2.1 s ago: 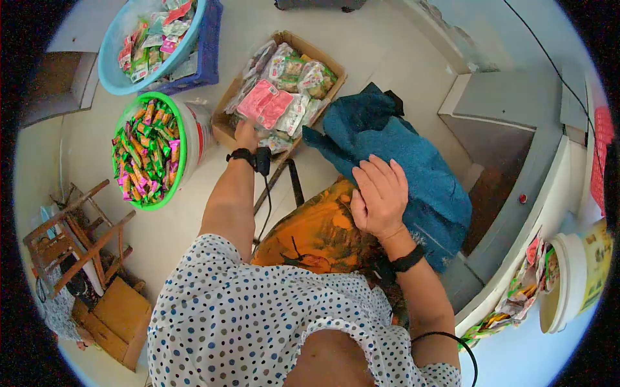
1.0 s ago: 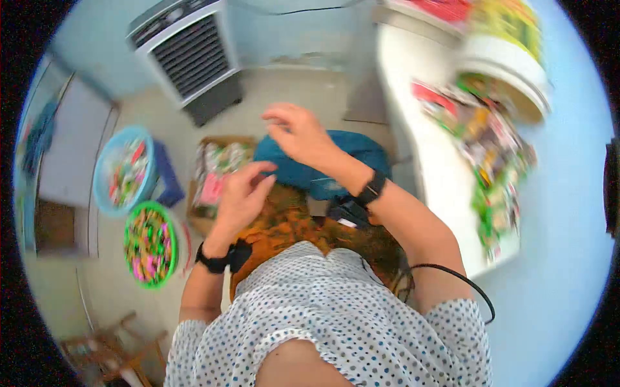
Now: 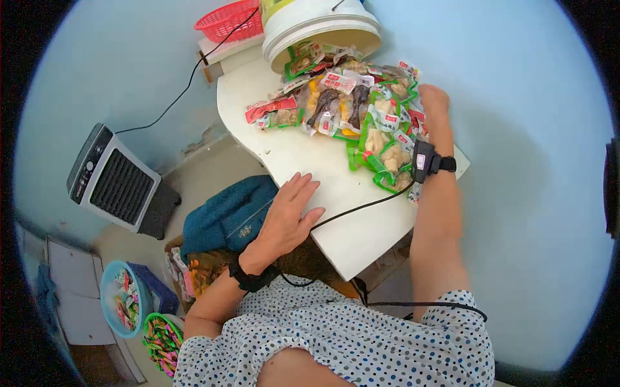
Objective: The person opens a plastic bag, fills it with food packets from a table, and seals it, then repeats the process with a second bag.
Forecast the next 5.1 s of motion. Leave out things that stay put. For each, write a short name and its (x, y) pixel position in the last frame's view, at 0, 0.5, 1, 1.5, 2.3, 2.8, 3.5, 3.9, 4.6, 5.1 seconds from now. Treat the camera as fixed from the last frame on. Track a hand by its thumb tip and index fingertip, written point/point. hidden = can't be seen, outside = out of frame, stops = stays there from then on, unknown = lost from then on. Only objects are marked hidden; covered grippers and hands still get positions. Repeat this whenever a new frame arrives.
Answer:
clear plastic zip bag: hidden hidden hidden hidden hidden (318, 71) (309, 22) (260, 131) (179, 194) (217, 213)
green packet of pale food: (385, 106) (385, 106) (393, 111) (400, 114) (399, 100) stops
clear packet of dark meat: (358, 103) (358, 103) (343, 111) (359, 98) stops
left hand: (315, 211)/(315, 184) (341, 197)/(338, 173) (341, 198)/(338, 175) (329, 187)/(328, 167) (333, 194)/(327, 171) (325, 191)/(313, 161) (307, 160)/(302, 138) (227, 174)/(236, 142) (161, 209)/(173, 202) (181, 226)/(203, 194)
right hand: (417, 81)/(417, 88) (382, 82)/(393, 70) (360, 100)/(368, 86) (417, 96)/(417, 89) (303, 94)/(301, 93) (320, 57)/(320, 56) outside (280, 45)/(279, 49) (231, 149)/(230, 169) (277, 155)/(263, 192)

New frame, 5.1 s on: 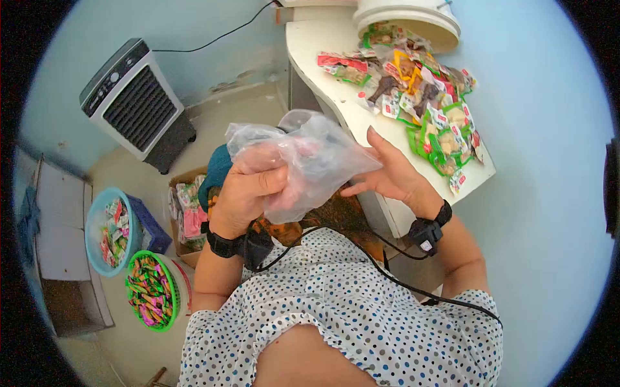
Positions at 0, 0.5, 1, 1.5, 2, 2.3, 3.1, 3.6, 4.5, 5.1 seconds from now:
clear plastic zip bag: (302, 163) (377, 148) (400, 151) (406, 146) (396, 142) (392, 141) (380, 140) (381, 138) (392, 126) (396, 130)
left hand: (286, 172)/(305, 142) (350, 129)/(361, 131) (363, 118)/(366, 124) (354, 120)/(347, 134) (337, 122)/(333, 125) (329, 117)/(325, 117) (400, 175)/(395, 166) (402, 181)/(398, 171) (387, 146)/(397, 137) (391, 171)/(400, 164)
right hand: (372, 125)/(334, 150) (417, 156)/(411, 144) (445, 158)/(435, 160) (447, 153)/(436, 152) (451, 154)/(439, 154) (443, 158)/(434, 163) (414, 162)/(407, 170) (414, 165)/(408, 170) (404, 168)/(407, 163) (416, 169)/(417, 160)

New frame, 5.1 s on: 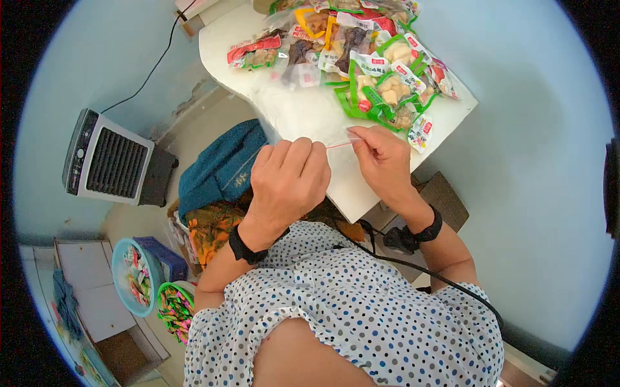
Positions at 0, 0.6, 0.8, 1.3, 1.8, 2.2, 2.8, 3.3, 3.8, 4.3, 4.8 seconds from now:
clear plastic zip bag: (308, 108) (306, 120) (303, 122) (302, 119) (301, 111) (303, 113) (299, 119) (290, 121) (301, 122) stops
green-edged snack packet: (393, 90) (393, 90) (393, 90) (415, 81) (373, 157) (375, 159) (384, 171) (320, 133) (278, 135) stops
left hand: (314, 159)/(317, 150) (320, 150)/(318, 145) (322, 155)/(321, 143) (313, 138)/(310, 134) (318, 136)/(316, 126) (331, 149)/(330, 136) (334, 147)/(332, 140) (343, 158)/(344, 149) (341, 144)/(341, 136) stops
right hand: (354, 142)/(353, 130) (427, 102)/(409, 75) (423, 99)/(400, 75) (437, 101)/(437, 89) (389, 195)/(384, 177) (381, 176)/(399, 158) (403, 178)/(406, 164) (348, 163)/(339, 140) (354, 161)/(343, 160) (440, 153)/(422, 121) (437, 154)/(422, 125)

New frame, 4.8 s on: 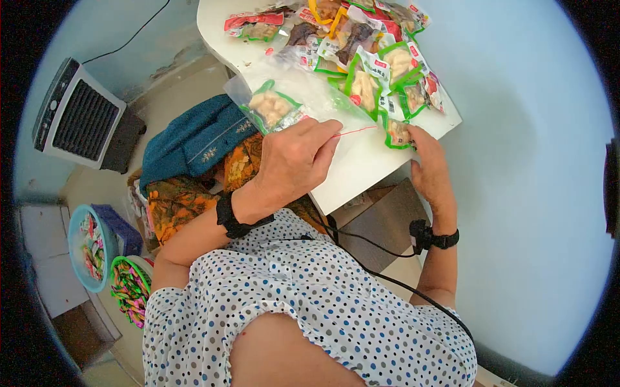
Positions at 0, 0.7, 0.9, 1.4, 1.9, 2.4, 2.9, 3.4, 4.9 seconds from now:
clear plastic zip bag: (300, 102) (294, 104) (293, 102) (287, 92) (290, 94) (304, 99) (304, 98) (302, 99) (276, 99)
green-edged snack packet: (272, 107) (268, 109) (267, 108) (265, 109) (270, 110) (274, 109) (274, 107) (273, 107) (251, 100)
green-edged snack packet: (399, 134) (395, 172) (363, 165) (315, 92) (303, 86) (311, 90) (309, 88) (307, 90) hidden
green-edged snack packet: (416, 97) (416, 97) (416, 97) (416, 97) (416, 97) (414, 98) (387, 146) (382, 167) (290, 103)
left hand: (333, 138)/(337, 127) (332, 138)/(337, 127) (333, 138)/(340, 124) (338, 143)/(347, 126) (344, 150)/(355, 134) (342, 152)/(352, 134) (329, 149)/(337, 129) (329, 155)/(332, 138) (332, 152)/(337, 142)
right hand: (418, 161)/(410, 131) (425, 169)/(417, 167) (390, 163)/(380, 156) (345, 121)/(335, 99) (336, 112)/(332, 101) (425, 122)/(418, 95) (396, 156)/(397, 126) (395, 177)/(392, 148) (319, 129)/(310, 101)

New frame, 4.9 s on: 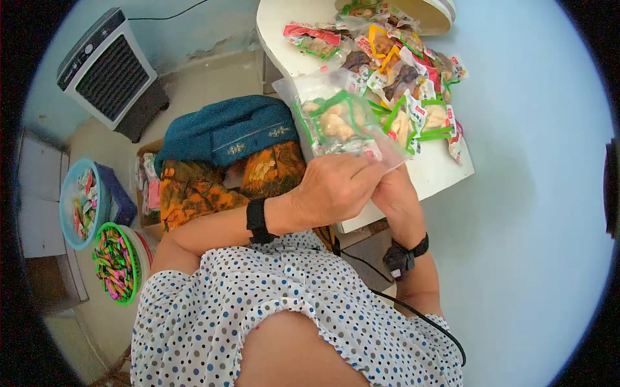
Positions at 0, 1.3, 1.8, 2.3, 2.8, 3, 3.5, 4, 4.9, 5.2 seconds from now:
clear plastic zip bag: (337, 118) (344, 118) (348, 118) (351, 115) (354, 119) (355, 119) (353, 115) (345, 119) stops
green-edged snack packet: (339, 124) (324, 118) (327, 117) (331, 117) (333, 118) (334, 118) (329, 117) (325, 118) (323, 123) (317, 122)
green-edged snack packet: hidden hidden hidden (451, 97) (451, 97) (445, 95) (469, 97) (403, 194) (394, 179) (401, 179)
green packet of pale food: (401, 125) (412, 141) (423, 165) stops
green packet of pale food: (436, 117) (436, 117) (436, 116) (438, 130) stops
left hand: (373, 177)/(382, 169) (369, 168)/(375, 159) (365, 167)/(374, 162) (369, 168)/(373, 163) (371, 167)/(376, 163) (372, 170)/(376, 164) (372, 167)/(379, 160) (373, 164)/(379, 157) (373, 163)/(373, 159) (379, 167)/(382, 160)
right hand: (364, 155)/(360, 128) (410, 144)/(409, 127) (432, 128)/(435, 110) (438, 141)/(436, 124) (453, 112)/(452, 111) (441, 82)/(448, 95) (473, 99)/(472, 102) (434, 209)/(423, 188) (407, 203)/(409, 174) (408, 204)/(410, 173)

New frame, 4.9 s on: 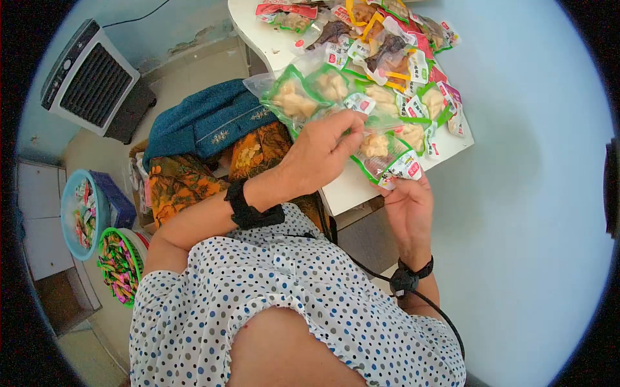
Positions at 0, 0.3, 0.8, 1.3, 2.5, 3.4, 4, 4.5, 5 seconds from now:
clear plastic zip bag: (322, 99) (317, 97) (318, 99) (318, 101) (322, 103) (322, 106) (318, 104) (322, 107) (258, 97)
green-edged snack packet: (294, 101) (287, 101) (291, 102) (284, 103) (281, 108) (279, 113) (284, 110) (287, 111) (227, 134)
green-edged snack packet: (383, 155) (391, 155) (373, 162) (387, 164) (344, 97) (340, 100) (336, 89) (335, 90) (267, 122)
left hand: (357, 139)/(357, 135) (363, 143)/(366, 135) (357, 134)/(356, 132) (365, 158)/(369, 151) (372, 176)/(376, 166) (378, 172)/(384, 162) (370, 191)/(390, 148) (345, 169)/(367, 148) (196, 91)/(225, 72)
right hand: (399, 180)/(400, 148) (400, 182)/(401, 148) (393, 169)/(386, 149) (400, 167)/(396, 146) (395, 119)/(377, 108) (387, 126)/(386, 113) (381, 116)/(382, 109) (402, 120)/(404, 106) (367, 54)/(351, 49)

